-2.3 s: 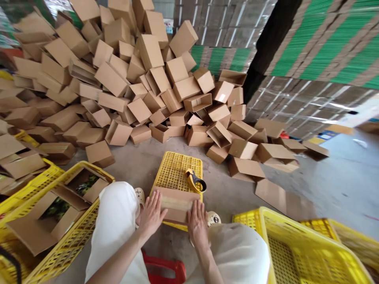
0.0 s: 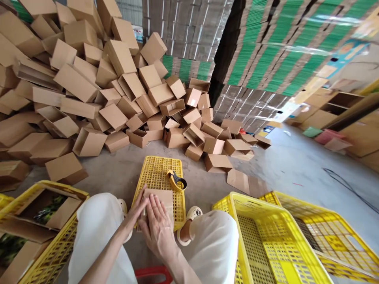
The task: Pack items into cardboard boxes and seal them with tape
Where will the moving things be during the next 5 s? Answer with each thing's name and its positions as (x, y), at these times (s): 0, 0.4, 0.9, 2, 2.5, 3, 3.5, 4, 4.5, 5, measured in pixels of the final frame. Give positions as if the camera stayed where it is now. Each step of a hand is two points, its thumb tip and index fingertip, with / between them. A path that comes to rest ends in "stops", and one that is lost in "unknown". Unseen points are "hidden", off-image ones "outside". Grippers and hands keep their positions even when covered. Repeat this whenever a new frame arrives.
left hand: (148, 200)/(146, 186) (147, 192)/(147, 185) (152, 193)/(147, 185) (148, 184)/(149, 185) stops
right hand: (143, 220)/(147, 196) (162, 205)/(171, 186) (162, 196)/(164, 185) (161, 194)/(160, 189) (162, 193)/(160, 192) (157, 193)/(160, 190) (158, 191)/(159, 185) (158, 193)/(169, 181) (162, 204)/(167, 185) (164, 208)/(167, 189)

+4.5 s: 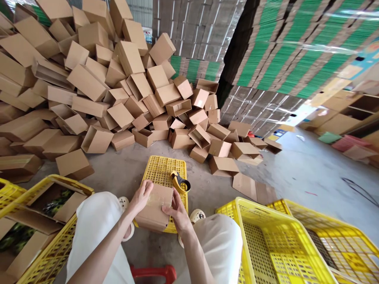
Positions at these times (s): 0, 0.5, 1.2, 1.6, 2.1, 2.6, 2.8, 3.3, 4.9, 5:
small taped cardboard box: (155, 207) (155, 208) (154, 207) (155, 205) (155, 207) (153, 208) (154, 207) (161, 205) (162, 209) (163, 209)
left hand: (151, 184)/(152, 185) (151, 184)/(152, 185) (159, 195)/(153, 183) (158, 192)/(153, 183) (153, 185)/(153, 183) (154, 187)/(152, 182) (152, 185)/(152, 182) (154, 191)/(149, 179) (146, 200)/(144, 188) (148, 202)/(146, 191)
right hand: (164, 206)/(170, 186) (166, 210)/(170, 191) (163, 202)/(171, 185) (165, 202)/(170, 184) (165, 204)/(170, 186) (160, 195)/(169, 183) (162, 204)/(172, 190) (174, 199)/(176, 187) (180, 214)/(187, 204) unknown

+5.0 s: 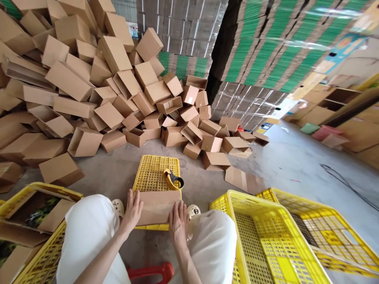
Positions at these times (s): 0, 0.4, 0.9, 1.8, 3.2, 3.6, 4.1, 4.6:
left hand: (141, 202)/(138, 190) (150, 218)/(156, 204) (152, 215)/(155, 202) (150, 210)/(151, 199) (151, 217)/(154, 205) (146, 214)/(147, 202) (151, 214)/(155, 201) (153, 206)/(152, 192)

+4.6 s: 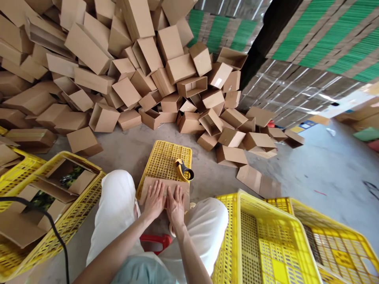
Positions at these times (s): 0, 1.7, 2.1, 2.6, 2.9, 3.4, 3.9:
small taped cardboard box: (165, 194) (173, 186) (166, 189) (166, 194) (167, 195) (168, 191) (168, 191)
left hand: (162, 195)/(163, 182) (165, 176)/(162, 167) (163, 170)/(163, 173) (155, 192)/(157, 183) (157, 191)/(155, 184) (168, 171)/(167, 177) (167, 175)/(169, 170)
right hand: (171, 198)/(171, 188) (164, 198)/(167, 182) (160, 185)/(172, 169) (170, 176)/(169, 173) (175, 178)/(173, 172) (177, 172)/(172, 174) (164, 191)/(170, 168)

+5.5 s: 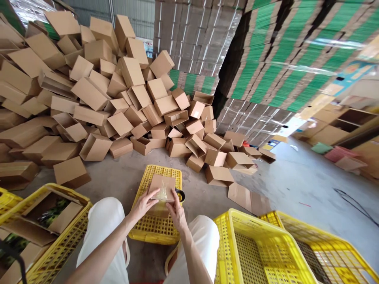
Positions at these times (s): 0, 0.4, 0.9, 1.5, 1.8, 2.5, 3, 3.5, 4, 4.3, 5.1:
small taped cardboard box: (162, 196) (159, 224) (154, 236) (152, 232) (154, 225) (153, 224) (152, 231) (151, 230) (150, 228) (151, 224) (154, 214)
left hand: (157, 200)/(160, 189) (153, 196)/(156, 190) (156, 211)/(158, 198) (155, 211)/(158, 198) (150, 227)/(157, 214) (147, 259)/(153, 234) (155, 210)/(158, 198) (154, 228)/(157, 198) (151, 225)/(156, 202) (140, 248)/(151, 229) (151, 228)/(151, 217)

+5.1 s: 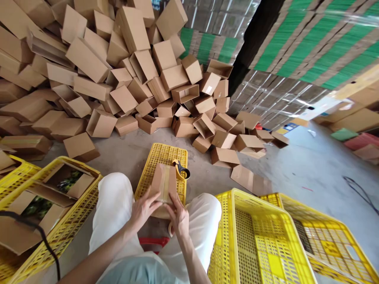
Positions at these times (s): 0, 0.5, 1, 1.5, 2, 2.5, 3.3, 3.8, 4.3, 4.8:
small taped cardboard box: (163, 190) (168, 177) (170, 175) (170, 176) (171, 174) (172, 182) (165, 184) (163, 183) stops
left hand: (160, 202)/(160, 192) (166, 161)/(169, 163) (169, 159)/(171, 161) (168, 161)/(171, 162) (169, 158)/(171, 160) (165, 172)/(165, 166) unknown
right hand: (166, 204)/(169, 192) (177, 167)/(174, 163) (178, 165)/(176, 161) (179, 161)/(175, 164) (175, 173)/(184, 161) (181, 179)/(182, 176) (175, 178)/(177, 171) (177, 169)/(176, 166) (170, 191)/(173, 179) (170, 186)/(171, 175)

